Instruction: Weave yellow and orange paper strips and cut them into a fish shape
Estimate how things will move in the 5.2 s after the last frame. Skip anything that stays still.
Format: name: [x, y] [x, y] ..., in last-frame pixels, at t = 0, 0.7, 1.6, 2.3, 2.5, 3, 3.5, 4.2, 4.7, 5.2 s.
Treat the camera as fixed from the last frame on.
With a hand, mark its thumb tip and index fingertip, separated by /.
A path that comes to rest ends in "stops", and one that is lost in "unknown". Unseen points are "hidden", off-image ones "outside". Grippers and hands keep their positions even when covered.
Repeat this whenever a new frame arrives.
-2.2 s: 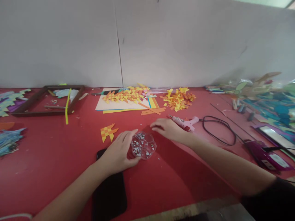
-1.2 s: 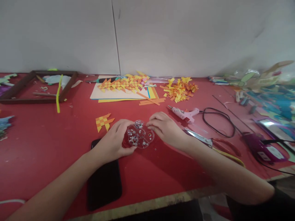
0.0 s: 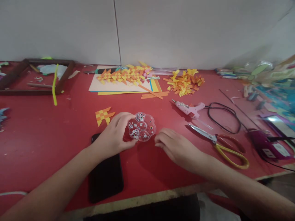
right hand: [158, 141]/[159, 146] [151, 115]/[148, 119] [152, 113]/[153, 116] [164, 123]/[162, 128] [156, 125]/[152, 130] [142, 135]/[145, 141] [143, 135]/[142, 139] [157, 129]/[159, 124] [161, 128]/[158, 129] [153, 128]/[150, 130]

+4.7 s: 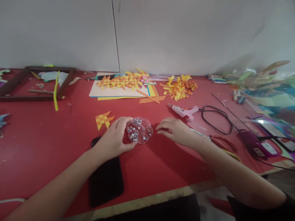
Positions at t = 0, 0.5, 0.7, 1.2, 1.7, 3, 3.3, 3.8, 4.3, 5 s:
right hand: [159, 131]/[156, 132] [151, 130]/[148, 133] [139, 138]/[143, 142] [145, 138]/[139, 141] [151, 139]/[142, 144] [150, 144]/[141, 141] [156, 136]/[144, 138] [139, 139]/[142, 141] [140, 138]/[144, 141] [157, 127]/[157, 129]

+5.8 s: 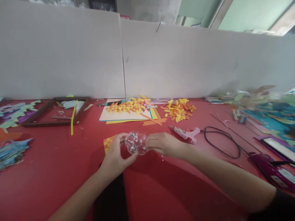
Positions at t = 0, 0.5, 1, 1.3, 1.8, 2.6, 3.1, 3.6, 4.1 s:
clear plastic box of googly eyes: [136, 143] [150, 110] [152, 112] stops
woven yellow and orange paper fish: [108, 144] [108, 144] [114, 139] [114, 142] [117, 140] [137, 155] [141, 160] [139, 158] [137, 157]
pink hot glue gun: [186, 134] [186, 134] [186, 134] [188, 135] [178, 141] [175, 163] [170, 168] [166, 164] [166, 165]
left hand: [135, 151]/[129, 137] [118, 139]/[109, 131] [118, 140]/[111, 138] [118, 140]/[111, 138] [118, 133]/[114, 131] [138, 148]/[134, 139] [145, 158]/[137, 158] [146, 157]/[143, 154] [143, 153]/[139, 151]
right hand: [148, 147]/[145, 151] [152, 117]/[151, 112] unknown

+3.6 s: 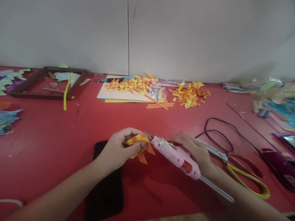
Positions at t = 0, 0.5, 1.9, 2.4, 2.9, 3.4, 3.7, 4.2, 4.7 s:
woven yellow and orange paper fish: [140, 144] [135, 142] [134, 149] [133, 149] [133, 148] [135, 139] [135, 138] [142, 141] [144, 145]
pink hot glue gun: [176, 157] [175, 157] [173, 160] [172, 160] [172, 161] [187, 145] [178, 136] [177, 135] [181, 133]
left hand: [147, 142]/[143, 138] [144, 137]/[139, 134] [139, 136]/[137, 145] [139, 137]/[138, 144] [140, 136]/[139, 143] [141, 134]/[137, 132] [139, 132]/[133, 133] [140, 133]/[134, 134] [142, 137]/[138, 138]
right hand: [173, 150]/[170, 145] [174, 148]/[171, 145] [174, 151]/[169, 147] [174, 151]/[169, 148] [175, 150]/[169, 149] [183, 141]/[181, 138] [188, 137]/[178, 131] [183, 133]/[180, 132] [167, 143]/[166, 148]

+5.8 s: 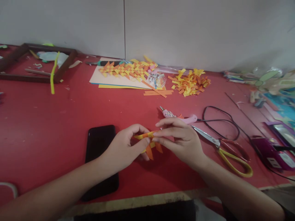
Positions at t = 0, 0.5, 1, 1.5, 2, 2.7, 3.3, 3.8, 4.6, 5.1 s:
woven yellow and orange paper fish: [150, 141] [150, 140] [151, 138] [151, 139] [151, 139] [151, 140] [151, 134] [151, 135] [148, 128] [139, 119]
small googly eye: [153, 138] hidden hidden hidden hidden hidden [156, 129] [156, 131] hidden hidden
left hand: [153, 137]/[149, 139] [152, 138]/[149, 140] [152, 139]/[149, 140] [152, 141]/[152, 142] [152, 142]/[152, 143] [152, 142]/[152, 144] [149, 130]/[140, 119] [143, 129]/[141, 132] [147, 131]/[146, 131] [139, 121]/[136, 122]
right hand: [156, 135]/[152, 136] [155, 138]/[156, 125] [157, 139]/[159, 125] [159, 140]/[160, 125] [159, 140]/[161, 128] [159, 141]/[161, 128] [160, 139]/[164, 146] [160, 140]/[162, 146] [160, 139]/[155, 138] [191, 124]/[177, 116]

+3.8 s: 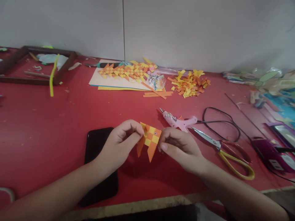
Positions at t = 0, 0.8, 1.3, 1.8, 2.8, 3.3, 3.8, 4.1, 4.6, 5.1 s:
woven yellow and orange paper fish: [150, 138] [148, 130] [138, 121] [141, 126] [143, 131] [143, 131] [143, 132] [142, 131] [144, 132] [147, 136]
pink hot glue gun: [178, 122] [178, 122] [177, 124] [178, 127] [183, 138] [182, 138] [180, 134] [187, 113] [193, 114] [193, 114]
left hand: [142, 132]/[141, 134] [147, 133]/[145, 133] [139, 123]/[136, 124] [138, 125]/[134, 132] [140, 132]/[136, 137] [138, 133]/[136, 138] [138, 134]/[137, 139] [138, 131]/[133, 136] [140, 132]/[136, 137] [145, 135]/[139, 140]
right hand: [160, 143]/[162, 149] [160, 142]/[155, 141] [191, 126]/[177, 117] unknown

